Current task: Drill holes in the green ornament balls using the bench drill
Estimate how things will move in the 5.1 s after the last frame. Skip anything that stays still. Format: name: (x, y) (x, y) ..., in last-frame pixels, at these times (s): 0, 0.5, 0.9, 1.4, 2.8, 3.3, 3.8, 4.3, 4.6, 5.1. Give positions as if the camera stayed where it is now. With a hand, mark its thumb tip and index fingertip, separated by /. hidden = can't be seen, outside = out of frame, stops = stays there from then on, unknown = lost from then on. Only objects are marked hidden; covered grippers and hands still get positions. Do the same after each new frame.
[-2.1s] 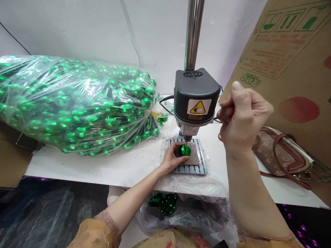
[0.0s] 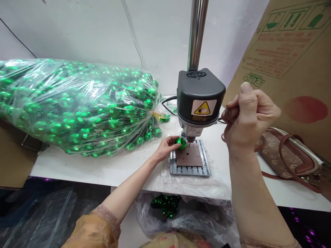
drill press feed lever: (228, 117) (228, 117) (228, 122) (223, 127) (228, 118) (227, 118) (226, 115) (226, 114) (227, 118) (228, 117)
green ornament ball: (182, 143) (188, 150) (189, 151) (189, 151) (187, 151) (172, 208) hidden hidden hidden hidden
green ornament ball: (167, 118) (167, 118) (167, 118) (167, 118) (167, 118) (167, 118) (168, 125) (170, 134) (172, 140) (185, 148)
left hand: (182, 143)/(180, 137) (191, 156)/(187, 144) (193, 157)/(188, 145) (193, 157)/(188, 145) (191, 155)/(185, 146) (179, 218)/(185, 211) unknown
right hand: (244, 85)/(229, 107) (242, 86)/(230, 108) (245, 96)/(230, 118) (245, 126)/(228, 139) (243, 87)/(232, 110) (242, 88)/(231, 109) (241, 88)/(228, 109) (241, 89)/(228, 110) (243, 89)/(229, 110) (245, 85)/(230, 110)

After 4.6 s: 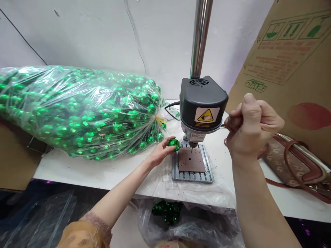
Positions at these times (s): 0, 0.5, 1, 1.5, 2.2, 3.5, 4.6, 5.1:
drill press feed lever: (230, 125) (232, 124) (232, 125) (230, 134) (226, 135) (230, 126) (229, 124) (231, 127)
green ornament ball: (175, 145) (190, 154) (195, 157) (195, 156) (194, 157) (180, 212) hidden hidden
green ornament ball: hidden hidden hidden hidden hidden (173, 124) hidden (179, 145)
left hand: (175, 144)/(175, 137) (189, 158)/(185, 146) (197, 163)/(190, 150) (197, 163)/(190, 150) (197, 163)/(190, 150) (179, 224)/(187, 215) unknown
right hand: (246, 97)/(232, 117) (248, 93)/(233, 117) (248, 94)/(234, 118) (248, 124)/(231, 139) (245, 140)/(230, 152) (245, 98)/(233, 118) (244, 104)/(232, 119) (250, 104)/(233, 122)

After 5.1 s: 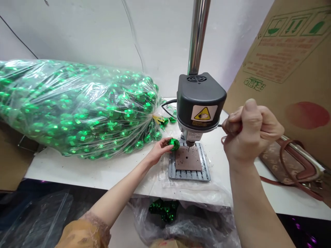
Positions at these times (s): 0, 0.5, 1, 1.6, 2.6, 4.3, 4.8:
drill press feed lever: (229, 127) (229, 128) (230, 128) (225, 134) (221, 138) (229, 121) (229, 122)
green ornament ball: (175, 145) (188, 154) (192, 157) (191, 158) (190, 157) hidden hidden
green ornament ball: hidden hidden hidden hidden hidden (172, 125) (181, 149)
left hand: (174, 145)/(173, 139) (187, 155)/(181, 145) (193, 162)/(187, 148) (194, 162)/(187, 149) (194, 162)/(187, 148) (176, 128)/(174, 122) (182, 153)/(180, 143)
right hand: (249, 102)/(231, 121) (248, 104)/(231, 124) (251, 104)/(232, 124) (249, 130)/(229, 144) (238, 150)/(223, 159) (244, 92)/(230, 113) (246, 91)/(232, 114)

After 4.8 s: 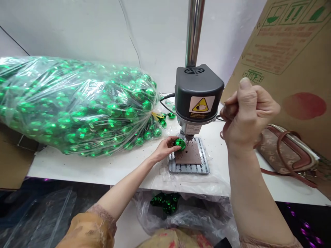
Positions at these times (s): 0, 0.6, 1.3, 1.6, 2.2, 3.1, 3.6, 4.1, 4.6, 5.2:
drill press feed lever: (227, 114) (227, 114) (223, 124) (221, 126) (220, 127) (227, 118) stops
green ornament ball: (180, 144) (187, 147) (188, 149) (188, 149) (188, 149) (186, 148) (175, 206) hidden hidden hidden
green ornament ball: (163, 124) (163, 124) (163, 124) (163, 124) (163, 124) (163, 124) (163, 124) (164, 124) (171, 130) (183, 145)
left hand: (182, 147)/(179, 138) (191, 154)/(187, 142) (191, 156)/(187, 143) (191, 156)/(187, 143) (191, 155)/(187, 143) (189, 154)/(182, 144) (180, 223)/(187, 219) (168, 126)/(170, 123) (168, 124)/(169, 123) (186, 148)/(181, 139)
right hand: (243, 80)/(229, 105) (242, 82)/(229, 105) (246, 113)/(228, 131) (244, 122)/(227, 137) (239, 134)/(224, 145) (243, 88)/(229, 110) (246, 90)/(229, 111) (245, 91)/(229, 111) (246, 92)/(229, 112) (247, 92)/(230, 115)

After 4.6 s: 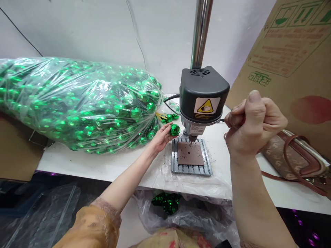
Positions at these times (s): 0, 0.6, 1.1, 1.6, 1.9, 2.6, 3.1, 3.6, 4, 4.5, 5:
drill press feed lever: (231, 120) (232, 120) (231, 121) (228, 126) (226, 127) (224, 129) (230, 125) (232, 111) stops
green ornament ball: (174, 130) (186, 145) (191, 149) (191, 150) (191, 150) (191, 149) (191, 149) (186, 200) hidden hidden hidden
green ornament ball: hidden hidden hidden hidden hidden (170, 120) (170, 120) (170, 120) (170, 120) (172, 122) (185, 145)
left hand: (172, 125)/(172, 123) (188, 148)/(184, 139) (193, 155)/(189, 143) (194, 156)/(189, 143) (194, 156)/(189, 143) (194, 156)/(189, 144) (194, 156)/(189, 143) (189, 206)/(195, 198) (175, 153)/(182, 151) (175, 126)/(173, 122) (187, 151)/(183, 140)
right hand: (251, 94)/(234, 114) (253, 94)/(234, 116) (253, 95)/(234, 116) (251, 111)/(233, 129) (250, 123)/(231, 137) (243, 136)/(229, 147) (251, 103)/(234, 123) (245, 78)/(233, 101) (245, 80)/(234, 103) stops

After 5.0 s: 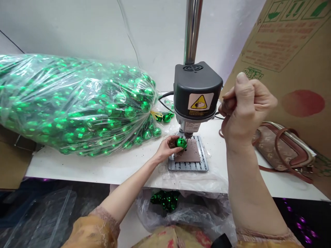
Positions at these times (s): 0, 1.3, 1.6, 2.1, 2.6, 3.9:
drill press feed lever: (226, 108) (220, 123) (217, 124) (217, 126) (227, 110) (226, 109)
green ornament ball: (182, 143) (187, 146) (187, 146) (187, 146) (183, 151) hidden
left hand: (184, 148)/(179, 138) (192, 153)/(186, 141) (191, 153)/(186, 141) (191, 153)/(186, 141) (189, 156)/(182, 145) (174, 123)/(170, 121)
right hand: (241, 75)/(227, 100) (241, 120)/(226, 134) (237, 128)/(224, 140) (230, 136)/(224, 148) (238, 76)/(229, 100) (241, 79)/(228, 102)

